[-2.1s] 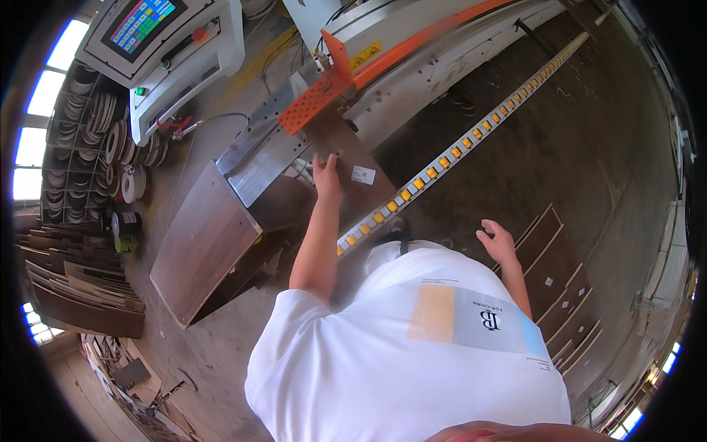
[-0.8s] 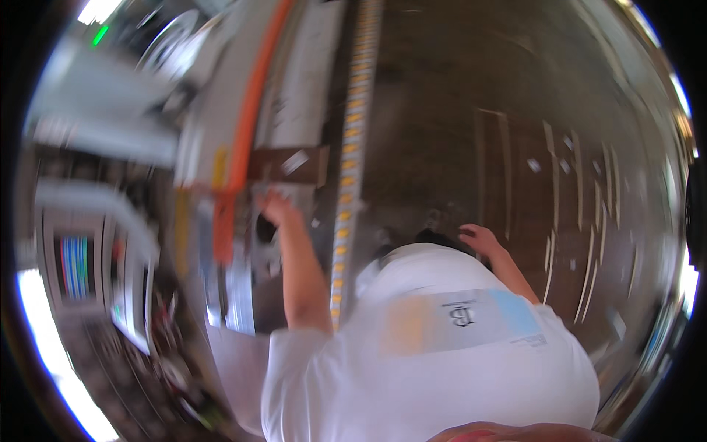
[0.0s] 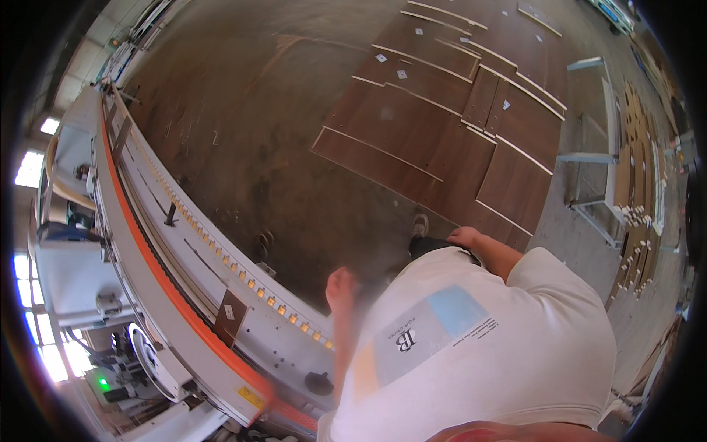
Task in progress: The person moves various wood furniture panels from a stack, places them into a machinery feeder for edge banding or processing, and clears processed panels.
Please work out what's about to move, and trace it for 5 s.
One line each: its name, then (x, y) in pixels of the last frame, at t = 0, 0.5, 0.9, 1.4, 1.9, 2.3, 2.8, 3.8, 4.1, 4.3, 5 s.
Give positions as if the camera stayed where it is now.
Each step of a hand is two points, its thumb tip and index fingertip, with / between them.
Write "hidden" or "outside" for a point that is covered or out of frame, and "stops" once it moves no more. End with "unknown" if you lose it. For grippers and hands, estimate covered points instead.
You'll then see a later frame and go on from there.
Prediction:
bundle of long narrow wood boards: (482, 99) (482, 99) (483, 99) (489, 94) (471, 128) (465, 142) (467, 141) (509, 187) (537, 225) (572, 236) (626, 230)
left hand: (345, 272)/(347, 269) (385, 274)/(382, 270) (423, 204)/(421, 199) (463, 129)/(458, 121) (426, 186)/(419, 177) (413, 216)/(406, 212) (428, 213)/(424, 206) (478, 177)/(491, 191) (508, 200)/(521, 210) (545, 213)/(558, 226) (612, 211)/(611, 220)
right hand: (448, 241)/(451, 241) (467, 172)/(481, 168) (488, 132)/(501, 137) (489, 130)/(494, 140) (452, 193)/(459, 201) (437, 212)/(438, 222) (439, 217)/(438, 217) (489, 269)/(497, 274) (516, 311)/(523, 306) (534, 333)/(539, 319) (586, 319)/(598, 314)

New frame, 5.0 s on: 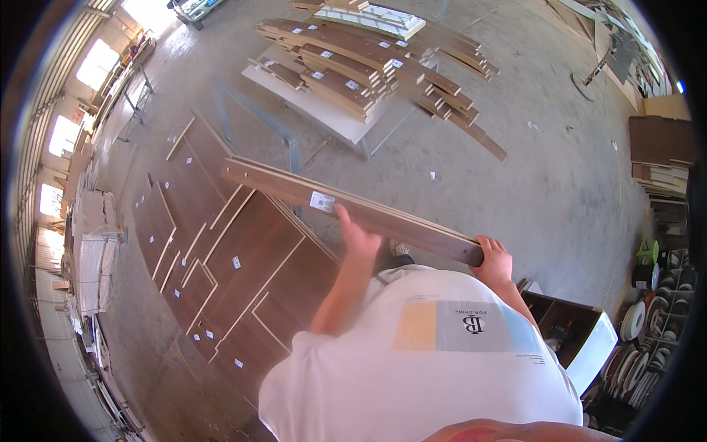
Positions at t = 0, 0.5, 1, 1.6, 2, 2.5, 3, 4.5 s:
bundle of long narrow wood boards: (353, 213) (365, 115) (376, 70) (393, 6) outside (329, 14) (325, 19) (322, 56)
left hand: (335, 207)/(355, 195) (343, 140)/(360, 134) (343, 95)/(356, 97) (378, 44)/(388, 47) (372, 39)/(380, 43) (368, 75)/(354, 80) (378, 73)/(362, 73) (421, 259)/(419, 257)
right hand: (473, 263)/(477, 239) (471, 207)/(477, 185) (464, 141)/(464, 125) (471, 89)/(469, 77) (443, 66)/(445, 55) (392, 67)/(399, 57) (392, 68)/(393, 68) (354, 164)/(355, 161)

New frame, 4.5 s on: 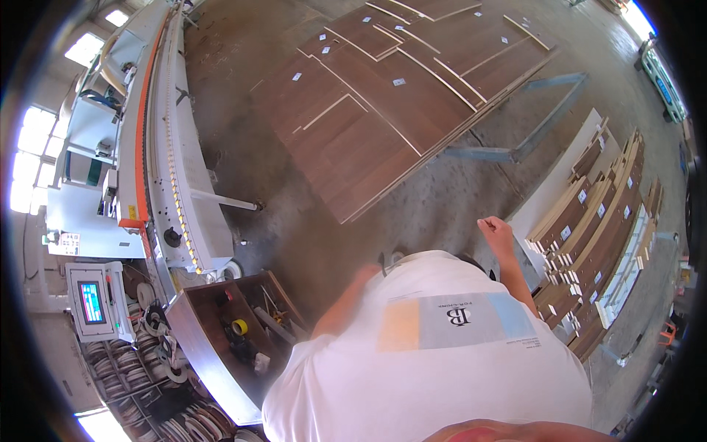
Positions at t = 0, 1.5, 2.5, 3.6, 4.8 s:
large brown grooved panel: (503, 61) (488, 55) (432, 110) (395, 141) (395, 141)
brown notched panel with label at slot: hidden hidden (500, 40) (463, 75) (458, 63)
left hand: (378, 270)/(381, 268) (393, 194)/(393, 197) (362, 154)/(358, 162) (393, 201)/(393, 205) (393, 212)/(395, 215)
right hand: (482, 223)/(485, 224) (484, 104)/(490, 114) (408, 173)/(414, 179) (469, 104)/(482, 95) (479, 96)/(488, 82)

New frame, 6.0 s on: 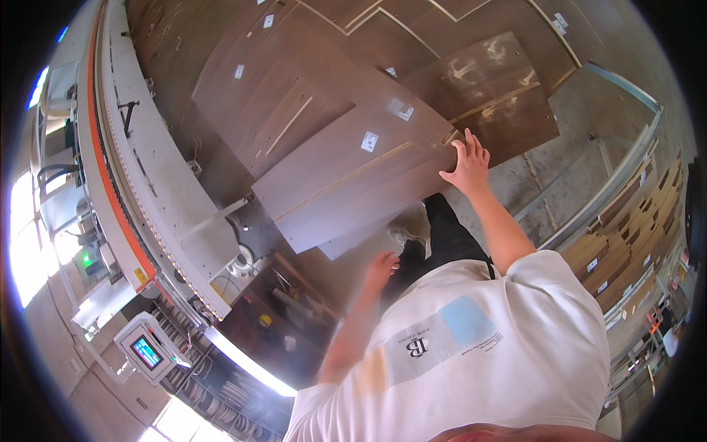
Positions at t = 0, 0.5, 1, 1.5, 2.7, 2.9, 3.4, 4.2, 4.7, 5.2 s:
brown notched panel with label at slot: (407, 114) (382, 157) (262, 260) (181, 346) (191, 322) (188, 326) (183, 334) (194, 369) (196, 355) (174, 325)
brown panel with two notches: (398, 124) (390, 150) (282, 234) hidden hidden hidden hidden hidden (225, 338) (225, 338)
air blow gun with hose: hidden hidden hidden (189, 371) (193, 360) (198, 383) (199, 364) (218, 378) (225, 380) (191, 360)
left hand: (392, 257)/(395, 254) (370, 284)/(373, 279) (328, 319)/(329, 314) (302, 331)/(306, 327) (196, 340)/(197, 341) (198, 375)/(199, 372) (236, 357)/(238, 355) (257, 369)/(261, 370) (266, 369)/(269, 370) (238, 340)/(241, 340)
right hand: (448, 170)/(458, 143) (423, 186)/(435, 163) (315, 262)/(319, 239) (215, 303)/(200, 299) (213, 296)/(198, 290) (213, 297)/(198, 292) (213, 296)/(198, 292) (222, 323)/(212, 323) (214, 316)/(203, 315) (201, 283)/(187, 279)

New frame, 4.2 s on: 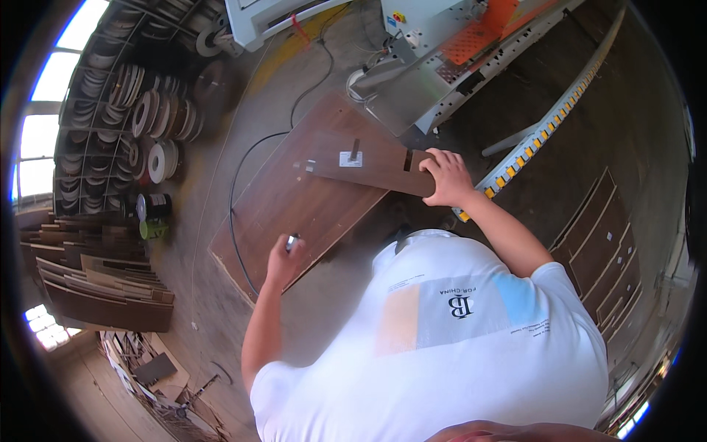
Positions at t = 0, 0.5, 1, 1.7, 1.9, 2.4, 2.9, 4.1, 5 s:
brown notched panel with label at slot: (370, 164) (393, 157) (491, 107) (524, 61) (524, 55) (532, 50) (578, 57) stops
brown panel with two notches: hidden (367, 170) (367, 170) (367, 170) (367, 170) (367, 170) (367, 170) (417, 153) (472, 110)
air blow gun with hose: (300, 210) (290, 221) (424, 173) (479, 148) (484, 140) (484, 134) (421, 199) (421, 259) (459, 202)
left hand: (309, 247)/(302, 251) (307, 257)/(302, 260) (392, 223)/(386, 221) (446, 230)/(436, 225) (450, 227)/(441, 220) (452, 224)/(447, 221) (389, 262)/(374, 260) (390, 281)/(383, 275) (422, 258)/(413, 254)
right hand: (431, 194)/(429, 168) (465, 198)/(471, 174) (504, 170)/(516, 147) (479, 121)/(484, 96) (483, 116)/(487, 91) (509, 91)/(511, 70) (467, 120)/(472, 93) (463, 186)/(467, 158) (468, 135)/(477, 109)

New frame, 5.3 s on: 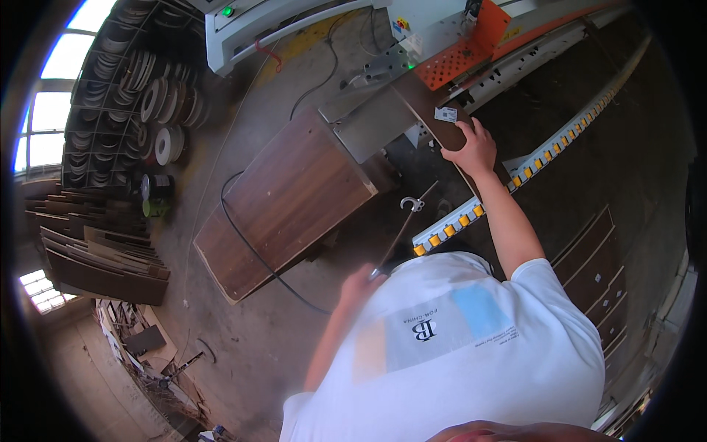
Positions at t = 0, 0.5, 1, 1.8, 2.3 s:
brown panel with two notches: (451, 127) (491, 103) (526, 81) (604, 133) (604, 133)
air blow gun with hose: (398, 234) (418, 220) (416, 214) (459, 297) (454, 289)
left hand: (384, 277)/(378, 273) (407, 265)/(398, 261) (402, 257)/(392, 250) (421, 296)/(426, 283) (421, 294)/(423, 289)
right hand: (449, 149)/(460, 122) (483, 124)/(492, 99) (518, 99)/(527, 90) (462, 304)/(451, 295) (436, 346)/(433, 342)

